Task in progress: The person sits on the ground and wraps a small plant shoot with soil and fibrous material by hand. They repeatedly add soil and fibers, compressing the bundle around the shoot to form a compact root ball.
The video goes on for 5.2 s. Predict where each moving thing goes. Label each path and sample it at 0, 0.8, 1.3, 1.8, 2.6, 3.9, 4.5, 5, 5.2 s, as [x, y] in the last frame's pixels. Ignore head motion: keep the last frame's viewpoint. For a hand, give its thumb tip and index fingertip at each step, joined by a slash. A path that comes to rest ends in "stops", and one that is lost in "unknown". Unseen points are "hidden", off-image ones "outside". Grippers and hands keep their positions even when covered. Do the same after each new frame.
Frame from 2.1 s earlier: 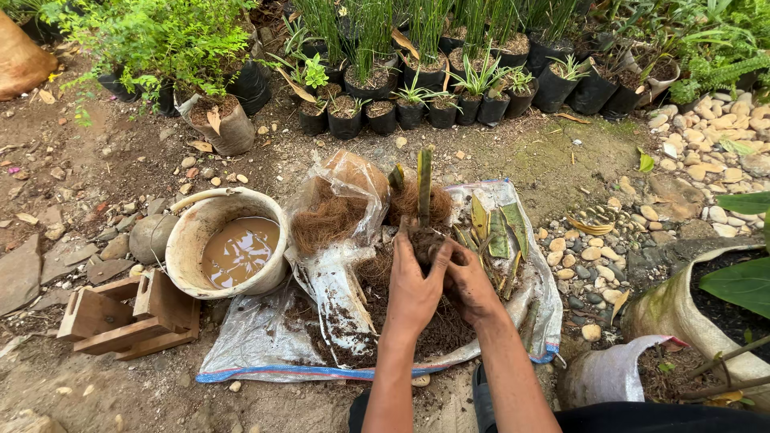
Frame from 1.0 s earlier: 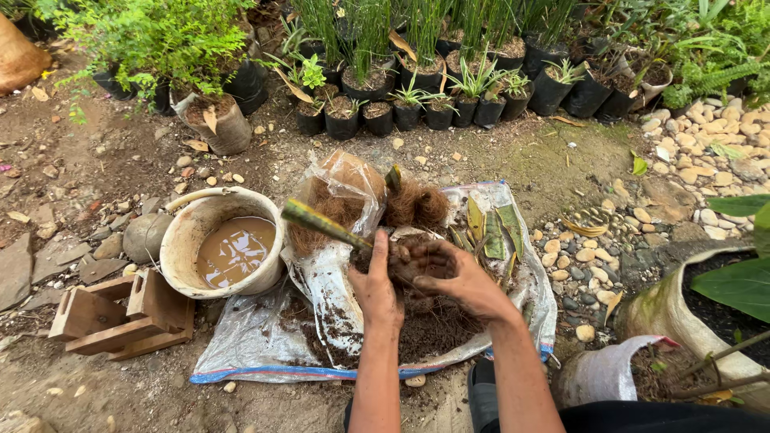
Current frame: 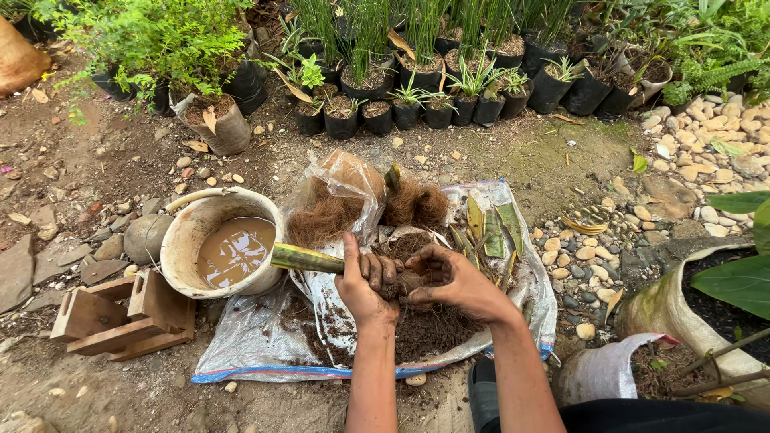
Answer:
snake plant cutting with soil root ball: [339, 266] [365, 267] [332, 262] [333, 269] [337, 272] [366, 247] [371, 260] [382, 251] [360, 263]
left hand: [344, 241]/[360, 272] [334, 240]/[376, 253] [327, 247]/[360, 275] [358, 245]/[366, 271] [359, 243]/[364, 272] [388, 248]/[398, 234] [357, 252]/[384, 241] [390, 257]/[409, 241] [373, 258]/[393, 271]
right hand: [413, 296]/[411, 265] [414, 291]/[411, 274] [408, 303]/[405, 282] [405, 293]/[403, 286] [404, 304]/[399, 292] [417, 289]/[404, 289] [422, 280]/[411, 277] [444, 268]/[427, 289] [425, 273]/[425, 303]

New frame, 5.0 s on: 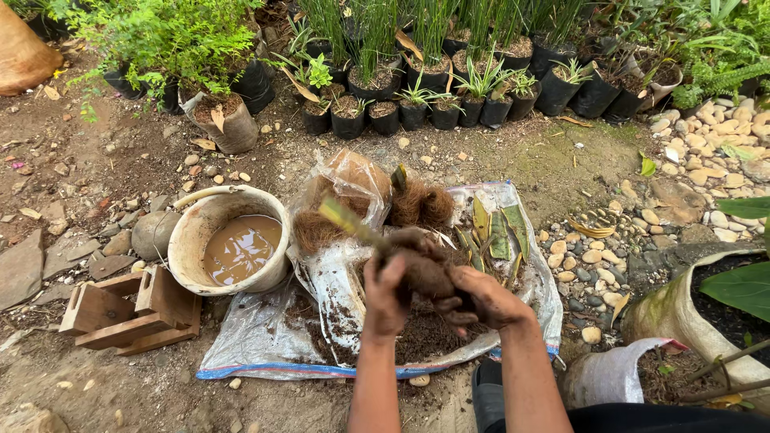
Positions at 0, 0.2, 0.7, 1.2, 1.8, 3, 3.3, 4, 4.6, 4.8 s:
snake plant cutting with soil root ball: [390, 250] [368, 262] [363, 257] [345, 269] [341, 272] [382, 261] stops
left hand: [398, 257]/[417, 240] [382, 257]/[401, 270] [372, 238]/[386, 259] [342, 235]/[369, 266] [349, 247]/[368, 284] [373, 235]/[384, 241] [372, 236]/[382, 241] stops
right hand: [451, 268]/[435, 289] [433, 272]/[432, 303] [419, 292]/[409, 276] [414, 296]/[406, 268] [420, 287]/[415, 302] [417, 319]/[426, 294] [411, 316]/[419, 297] [406, 333]/[420, 298] [418, 307]/[429, 298] [423, 304]/[431, 290]

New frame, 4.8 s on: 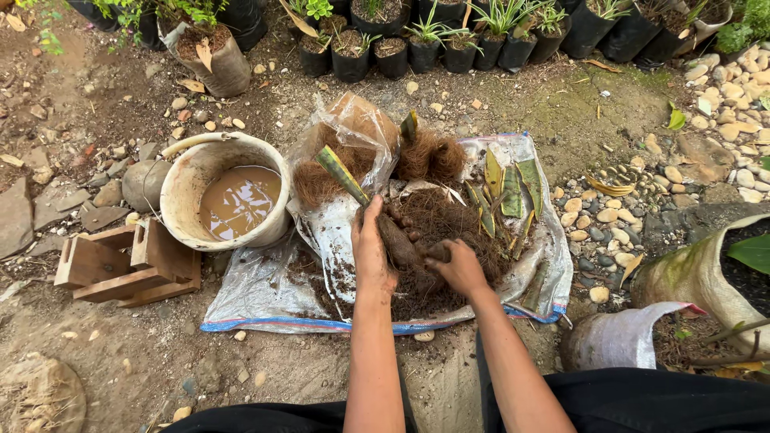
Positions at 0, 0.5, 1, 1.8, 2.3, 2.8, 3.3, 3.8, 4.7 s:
snake plant cutting with soil root ball: [384, 223] [390, 206] [419, 207] [421, 205] [420, 192] [377, 233] [366, 238] [368, 234] [345, 241]
left hand: [376, 197]/[383, 203] [374, 201]/[392, 192] [395, 201]/[423, 209] [407, 215]/[408, 198] [432, 214]/[420, 187] [372, 201]/[373, 207] [346, 223]/[384, 212] [341, 204]/[376, 234] [348, 210]/[368, 247]
right hand: [428, 264]/[437, 249] [455, 218]/[449, 197] [437, 223]/[441, 206] [432, 225]/[428, 192] [439, 221]/[422, 212] [432, 241]/[430, 236] [417, 269]/[404, 243] [422, 255]/[409, 256] [414, 249]/[398, 256]

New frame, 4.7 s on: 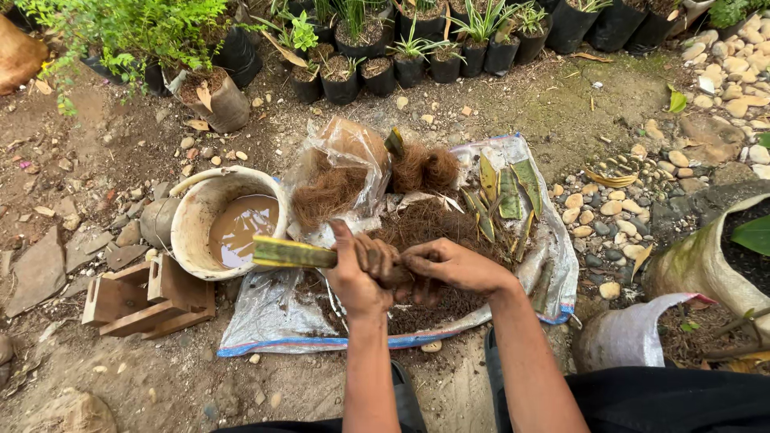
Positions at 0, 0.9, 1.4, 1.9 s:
snake plant cutting with soil root ball: [337, 260] [358, 235] [361, 256] [369, 260]
left hand: [335, 231]/[358, 264] [338, 223]/[360, 232] [384, 235]/[405, 245] [348, 246]/[410, 242]
right hand: [405, 262]/[392, 270] [406, 259]/[394, 242] [421, 272]/[418, 289] [428, 257]/[414, 299]

